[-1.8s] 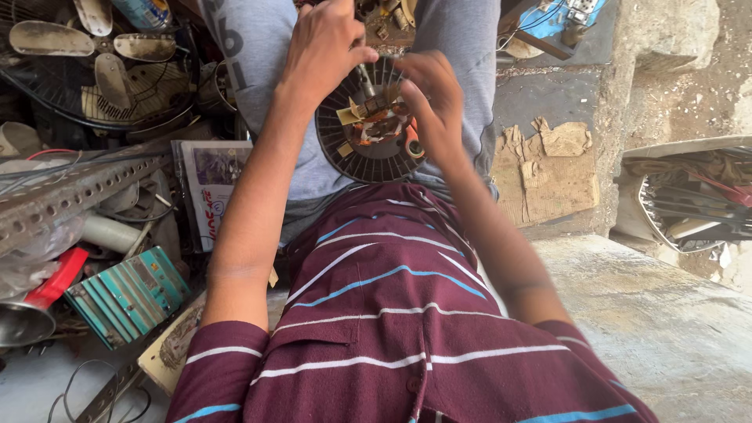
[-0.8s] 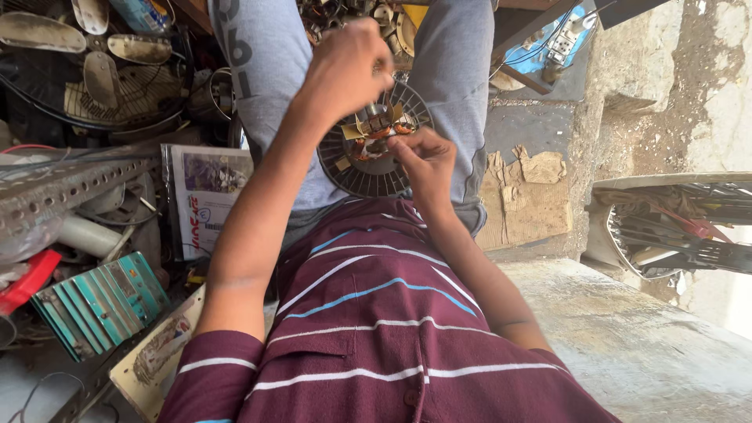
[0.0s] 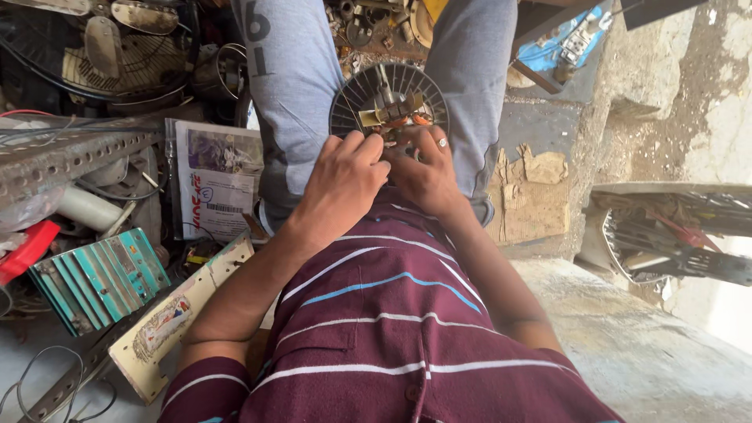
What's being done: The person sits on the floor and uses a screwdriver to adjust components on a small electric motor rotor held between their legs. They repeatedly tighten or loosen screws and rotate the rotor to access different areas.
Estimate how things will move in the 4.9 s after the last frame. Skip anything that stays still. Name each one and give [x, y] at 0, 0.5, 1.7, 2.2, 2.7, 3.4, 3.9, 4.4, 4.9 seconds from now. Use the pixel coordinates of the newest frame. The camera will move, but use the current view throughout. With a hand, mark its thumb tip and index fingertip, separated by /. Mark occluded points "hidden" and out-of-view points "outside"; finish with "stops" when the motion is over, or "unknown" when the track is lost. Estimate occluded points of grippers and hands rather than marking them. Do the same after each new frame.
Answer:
thin copper wire: [355, 118] hidden hidden hidden hidden [361, 132] hidden hidden hidden
left hand: [384, 175]/[378, 178] [391, 57]/[384, 46] [409, 64]/[400, 53] [387, 164]/[386, 150] [418, 60]/[409, 59] [390, 184]/[386, 188] [420, 81]/[413, 71] [387, 75]/[379, 70] [392, 175]/[393, 162]
right hand: [395, 165]/[386, 155] [415, 119]/[417, 123] [432, 81]/[429, 75] [437, 102]/[430, 89] [409, 128]/[416, 121] [400, 167]/[396, 155] [406, 122]/[422, 127] [433, 98]/[427, 86] [411, 133]/[410, 130]

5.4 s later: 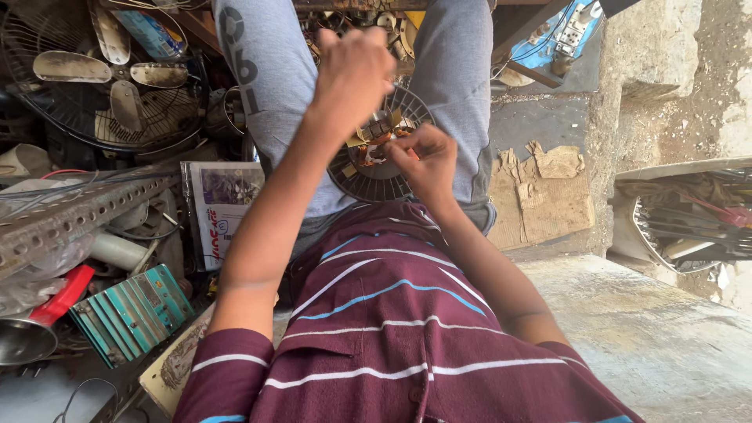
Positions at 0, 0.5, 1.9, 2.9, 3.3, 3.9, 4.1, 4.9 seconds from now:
small motor rotor with copper windings and shaft: [381, 133] [380, 132] [379, 128] [379, 130] [403, 135] [377, 134] stops
left hand: [391, 84]/[381, 79] [369, 160]/[364, 159] [382, 201]/[374, 198] [382, 194]/[379, 179] [391, 133]/[385, 136] [346, 134]/[341, 140] [389, 194]/[386, 186] [366, 86]/[355, 89]
right hand: [387, 144]/[394, 145] [400, 88]/[383, 118] [386, 184]/[377, 168] [404, 147]/[401, 129] [394, 160]/[396, 151] [401, 79]/[380, 117] [408, 130]/[406, 117] [396, 79]/[382, 114]

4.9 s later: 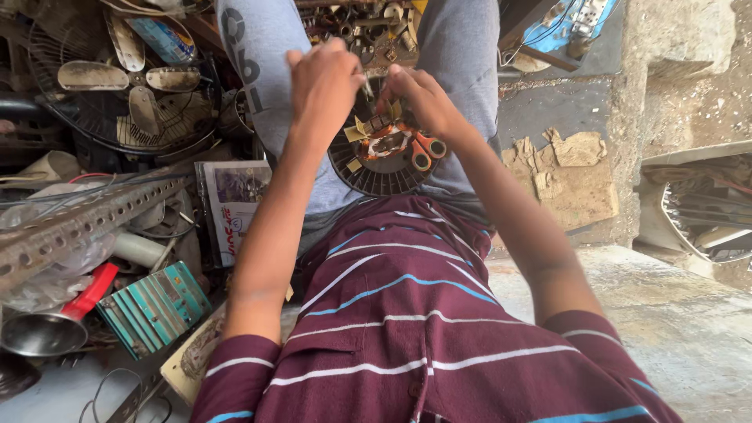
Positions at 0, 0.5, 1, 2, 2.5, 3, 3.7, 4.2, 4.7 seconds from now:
small motor rotor with copper windings and shaft: [380, 127] [380, 123] [379, 125] [372, 111] [383, 130] stops
thin copper wire: hidden [381, 165] [358, 155] [315, 119] [294, 101] [296, 116] [299, 137] [318, 148] [337, 160]
left hand: [365, 76]/[354, 80] [393, 201]/[384, 201] [382, 202]/[372, 207] [348, 102]/[341, 102] [373, 158]/[371, 154] [368, 82]/[359, 81] [365, 174]/[366, 172] [364, 86]/[353, 84] [379, 193]/[377, 182]
right hand: [393, 67]/[382, 104] [391, 180]/[383, 166] [391, 165]/[377, 149] [401, 62]/[380, 106] [388, 164]/[388, 150] [407, 101]/[417, 85] [392, 165]/[392, 158] [404, 92]/[387, 111] [393, 176]/[382, 162]

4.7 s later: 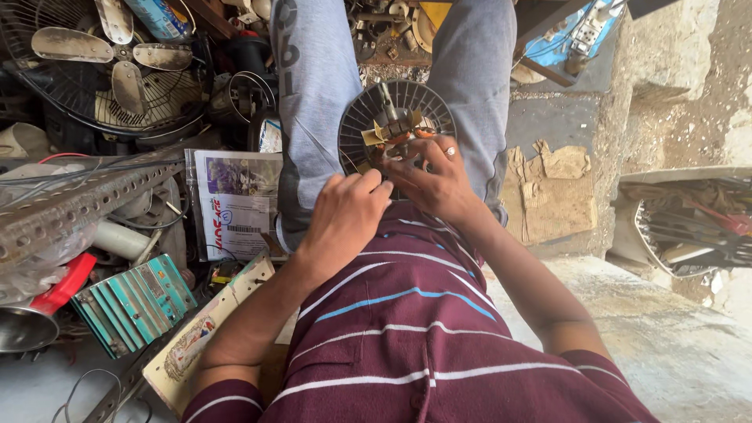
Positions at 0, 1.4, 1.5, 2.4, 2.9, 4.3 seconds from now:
small motor rotor with copper windings and shaft: [396, 129] [419, 132] [404, 138] [416, 131] [397, 133] [397, 128]
thin copper wire: [350, 162] hidden hidden hidden hidden [364, 152]
left hand: [391, 199]/[390, 187] [402, 142]/[396, 150] [412, 83]/[405, 86] [403, 154]/[400, 155] [358, 104]/[349, 107] [403, 200]/[399, 203]
right hand: [403, 181]/[394, 167] [412, 162]/[414, 157] [409, 152]/[414, 144] [405, 174]/[407, 163] [415, 77]/[396, 115] [407, 162]/[410, 156]

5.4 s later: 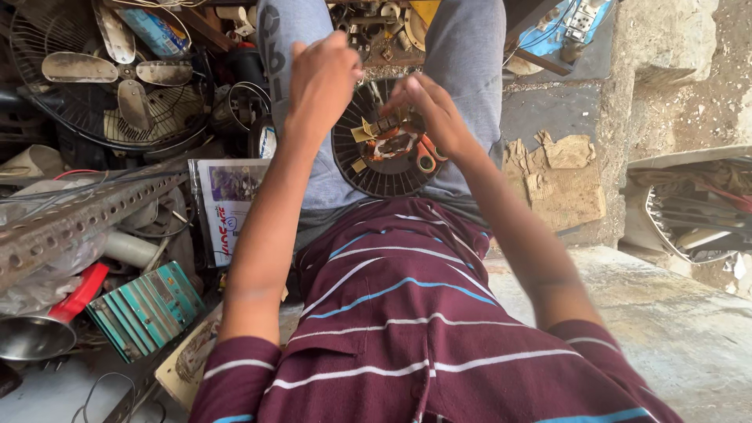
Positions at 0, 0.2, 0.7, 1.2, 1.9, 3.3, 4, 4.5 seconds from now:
thin copper wire: hidden hidden hidden hidden hidden [318, 146] [338, 152] [352, 157]
left hand: [362, 66]/[353, 72] [367, 144]/[361, 145] [401, 175]/[394, 183] [385, 163]/[384, 172] [363, 134]/[356, 134] [384, 167]/[384, 167] [373, 79]/[363, 80] [397, 197]/[395, 184]
right hand: [414, 85]/[396, 106] [403, 86]/[389, 115] [399, 166]/[401, 154] [394, 171]/[389, 159] [407, 87]/[390, 112] [412, 117]/[411, 106] [403, 95]/[402, 98] [399, 174]/[391, 161]

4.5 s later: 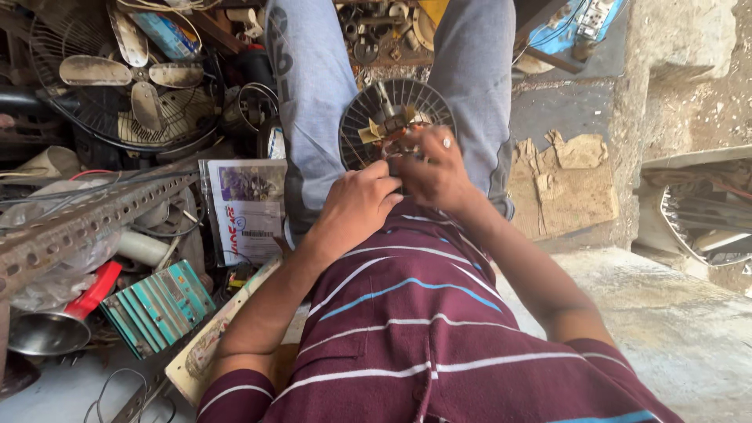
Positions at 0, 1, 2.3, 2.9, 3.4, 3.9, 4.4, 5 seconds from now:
small motor rotor with copper windings and shaft: [394, 126] [388, 118] [393, 128] [407, 125] [394, 128] [412, 125] [396, 130] [421, 124]
thin copper wire: [355, 157] [385, 130] hidden hidden hidden hidden hidden hidden
left hand: [401, 197]/[398, 184] [370, 135]/[361, 132] [365, 134]/[354, 134] [405, 89]/[397, 95] [373, 151]/[367, 146] [402, 133]/[398, 140] [363, 108]/[350, 120] [404, 124]/[404, 126]
right hand: [402, 174]/[394, 161] [416, 119]/[416, 102] [411, 78]/[394, 104] [404, 144]/[412, 137] [409, 80]/[396, 110] [412, 145]/[422, 137] [411, 78]/[402, 115] [408, 153]/[417, 149]

